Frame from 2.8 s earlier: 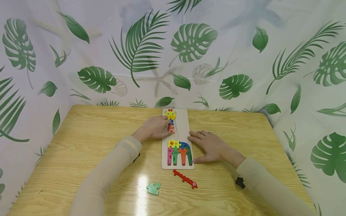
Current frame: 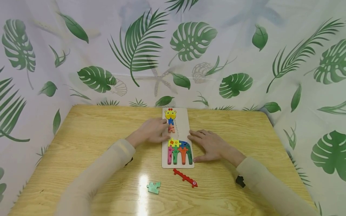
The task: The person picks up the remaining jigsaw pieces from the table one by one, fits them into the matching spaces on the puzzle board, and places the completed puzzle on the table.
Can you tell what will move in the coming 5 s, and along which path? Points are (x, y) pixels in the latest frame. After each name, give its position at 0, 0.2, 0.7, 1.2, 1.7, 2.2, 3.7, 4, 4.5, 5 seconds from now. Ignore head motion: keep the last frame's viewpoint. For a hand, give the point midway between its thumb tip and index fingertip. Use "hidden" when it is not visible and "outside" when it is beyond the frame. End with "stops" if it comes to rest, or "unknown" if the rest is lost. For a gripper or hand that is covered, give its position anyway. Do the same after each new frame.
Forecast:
light green jigsaw piece: (154, 188) (154, 188) (154, 188) (154, 188) (154, 188) (154, 188) (154, 186) (153, 187) (153, 186) (151, 179)
left hand: (175, 131) (175, 133) (176, 137) (174, 142) (172, 148) (170, 157) (166, 176) (166, 179) (165, 180) (162, 175)

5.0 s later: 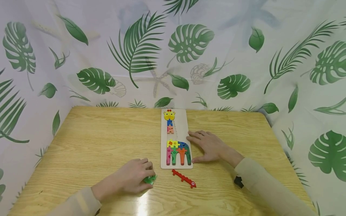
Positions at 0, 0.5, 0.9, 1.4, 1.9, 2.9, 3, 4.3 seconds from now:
light green jigsaw piece: (150, 179) (148, 174) (148, 171) (149, 168) stops
left hand: (161, 176) (158, 170) (158, 167) (159, 164) (160, 161) (156, 161) stops

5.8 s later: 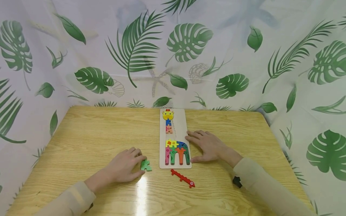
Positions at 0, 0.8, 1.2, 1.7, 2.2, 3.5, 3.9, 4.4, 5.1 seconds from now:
light green jigsaw piece: (145, 166) (145, 166) (146, 165) (147, 161) (150, 158) (158, 147) (160, 145) (163, 143) (165, 140)
left hand: (153, 160) (154, 160) (155, 160) (156, 157) (157, 153) (166, 143) (167, 141) (169, 140) (172, 137)

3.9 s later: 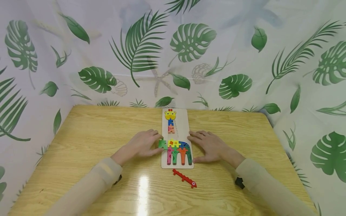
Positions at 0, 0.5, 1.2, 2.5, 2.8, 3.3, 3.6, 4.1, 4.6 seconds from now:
light green jigsaw piece: (162, 145) (165, 142) (167, 140) (171, 136) stops
left hand: (169, 141) (172, 140) (174, 137) (177, 135) stops

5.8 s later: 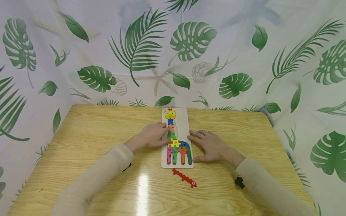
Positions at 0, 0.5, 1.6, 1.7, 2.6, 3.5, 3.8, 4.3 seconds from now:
left hand: (176, 135) (177, 140) (183, 155) (183, 157) (189, 170) (189, 174) (189, 174) (184, 174)

